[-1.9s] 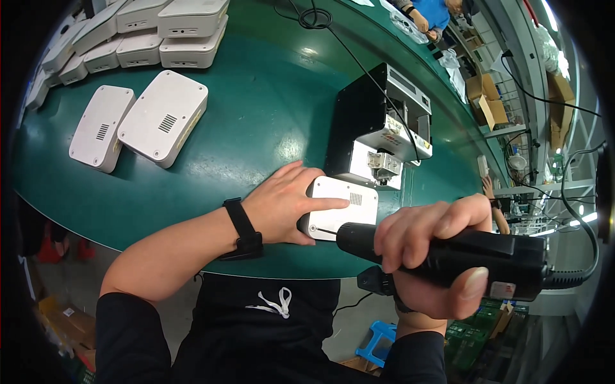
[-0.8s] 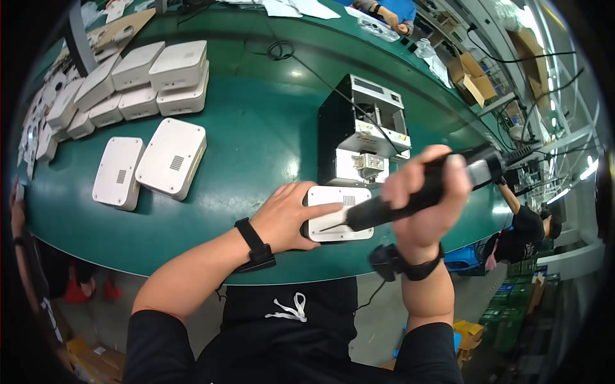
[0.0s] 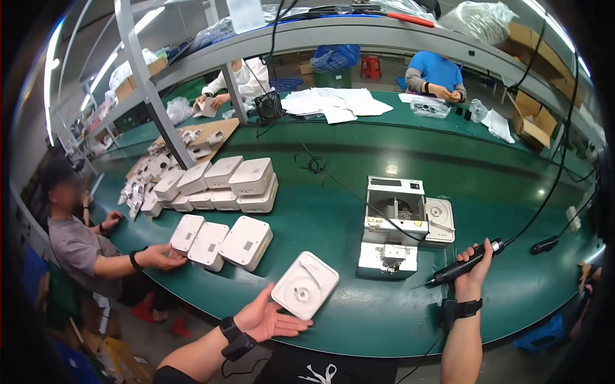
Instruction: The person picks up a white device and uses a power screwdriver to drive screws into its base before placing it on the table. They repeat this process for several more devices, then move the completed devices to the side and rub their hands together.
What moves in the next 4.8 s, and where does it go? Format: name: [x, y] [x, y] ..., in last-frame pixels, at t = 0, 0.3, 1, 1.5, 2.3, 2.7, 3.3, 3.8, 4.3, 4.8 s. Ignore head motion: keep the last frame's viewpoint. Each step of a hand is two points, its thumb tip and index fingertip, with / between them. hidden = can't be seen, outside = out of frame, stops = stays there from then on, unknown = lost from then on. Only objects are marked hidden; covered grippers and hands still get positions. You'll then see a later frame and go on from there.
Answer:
black power screwdriver: [465, 264] [456, 266] [452, 266] [452, 267] [480, 277] [477, 249] [439, 230] [435, 255] [437, 247] [418, 235]
white device: [306, 285] [323, 222] [377, 180] stops
white device: [246, 242] [246, 242] [246, 242] [246, 242] [349, 316] [367, 311] [362, 304] stops
white device: [209, 245] [209, 245] [207, 245] [227, 242] [234, 238] stops
white device: [186, 233] [186, 233] [182, 231] [199, 229] [206, 228] stops
left hand: [276, 289]/[303, 302] [285, 225]/[309, 233] [220, 241]/[202, 221] [234, 238]/[216, 220] [330, 345]/[350, 305] [335, 333]/[365, 303] [332, 324]/[361, 293] stops
right hand: [488, 239]/[476, 248] [480, 239]/[468, 248] [472, 239]/[462, 248] [472, 238]/[463, 248] [492, 258]/[487, 253] [480, 222]/[473, 223] [433, 203]/[431, 208] [432, 233]/[430, 240] [436, 222]/[431, 227] [416, 206]/[408, 214]

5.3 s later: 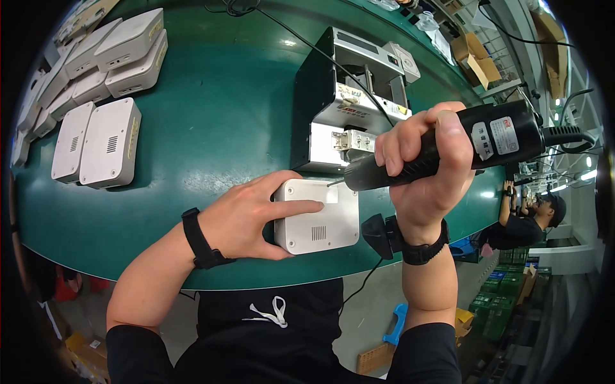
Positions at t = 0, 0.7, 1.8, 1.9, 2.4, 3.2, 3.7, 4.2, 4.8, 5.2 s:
black power screwdriver: [444, 146] [476, 126] [428, 169] [428, 154] [474, 132] [461, 232] [493, 185] [474, 205] [441, 255] [468, 229]
right hand: [450, 115]/[429, 122] [485, 96]/[467, 97] [380, 148]/[382, 126] [414, 134]/[403, 119] [480, 102]/[460, 102] [473, 217]/[459, 205] [514, 162]/[498, 149] [498, 175]/[476, 160] [458, 251]/[441, 223] [489, 218]/[466, 192]

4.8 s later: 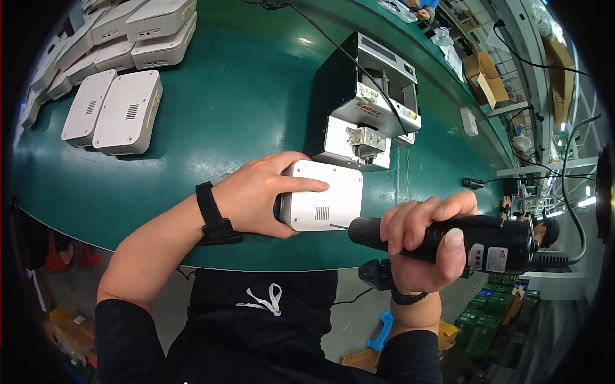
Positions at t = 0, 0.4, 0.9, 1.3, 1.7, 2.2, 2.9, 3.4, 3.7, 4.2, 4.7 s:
black power screwdriver: [442, 240] [467, 217] [465, 178] [434, 264] [398, 263] [444, 254] [427, 181] [418, 178] [417, 180] [416, 177] [429, 194]
white device: [322, 197] [324, 195] [318, 196] [315, 197] [314, 196] [316, 202] [329, 203] [347, 72] [413, 1] stops
white device: [128, 112] [128, 112] [128, 112] [128, 112] [128, 112] [128, 112] [128, 112] [128, 112] [128, 112] [197, 146] [333, 215]
left hand: [289, 226]/[327, 189] [288, 226]/[326, 190] [295, 228]/[325, 189] [297, 226]/[327, 188] [297, 229]/[328, 191] [296, 227]/[327, 189] [202, 215]/[217, 233] [248, 124]/[238, 96] [262, 105]/[265, 63] [206, 194]/[202, 141] [301, 243]/[342, 198]
right hand: [458, 235]/[443, 212] [486, 207]/[466, 185] [493, 156]/[469, 145] [472, 299]/[456, 222] [413, 291]/[416, 223] [464, 259]/[446, 212] [451, 168]/[441, 169] [442, 162]/[431, 164] [440, 162]/[428, 165] [438, 159]/[427, 163] [460, 175]/[447, 175]

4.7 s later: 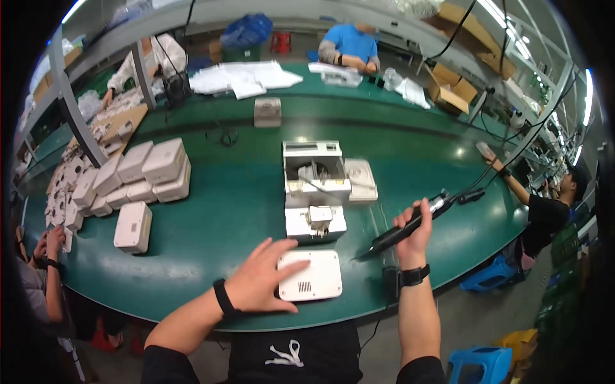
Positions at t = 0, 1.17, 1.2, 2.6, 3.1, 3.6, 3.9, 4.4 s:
black power screwdriver: [406, 228] [373, 192] [375, 195] [361, 189] [342, 198] [367, 191] [358, 179] [291, 209]
left hand: [295, 302]/[312, 260] [285, 300]/[298, 260] stops
right hand: [426, 198]/[415, 204] [368, 164]/[359, 169] [370, 166]/[361, 171] [361, 160]/[351, 165] [338, 178]/[330, 181] [365, 164]/[356, 166] [355, 150]/[348, 156] [274, 203]/[279, 193]

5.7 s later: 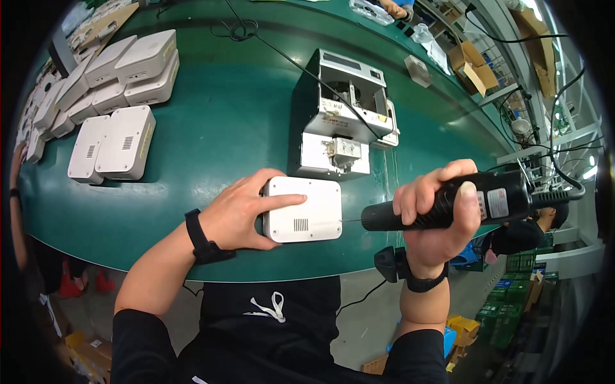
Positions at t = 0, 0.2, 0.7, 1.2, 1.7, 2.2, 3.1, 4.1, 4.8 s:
black power screwdriver: [446, 204] [445, 217] [431, 224] [429, 228] [452, 144] [426, 219] [447, 187] [338, 253] [451, 190]
right hand: [473, 183]/[446, 171] [467, 204]/[443, 188] [448, 217]/[429, 200] [452, 221]/[429, 205] [482, 114]/[451, 105] [471, 203]/[429, 180] [478, 171]/[445, 152] [352, 308]/[356, 213] [508, 163]/[478, 152]

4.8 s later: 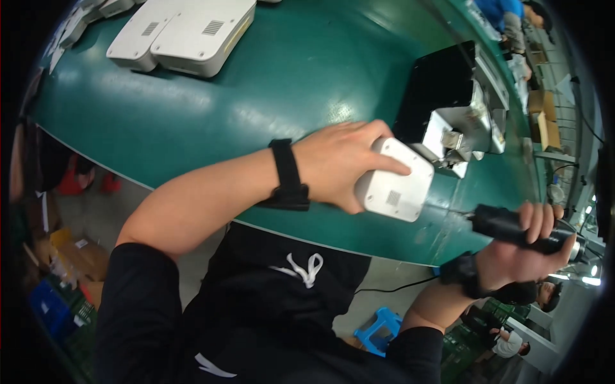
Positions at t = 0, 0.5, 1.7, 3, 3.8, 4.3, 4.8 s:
black power screwdriver: [524, 230] [472, 207] [461, 180] [449, 178] [448, 184] [437, 187] hidden
left hand: [357, 198]/[405, 171] [356, 198]/[403, 167] [313, 188]/[350, 128] [236, 167]/[275, 157] [221, 176]/[256, 169] [241, 215]/[276, 192] [262, 216]/[308, 184]
right hand: [569, 237]/[556, 214] [499, 197]/[487, 190] [481, 168]/[466, 166] [466, 167]/[456, 171] [462, 172]/[455, 177] [454, 181]/[449, 179] unknown

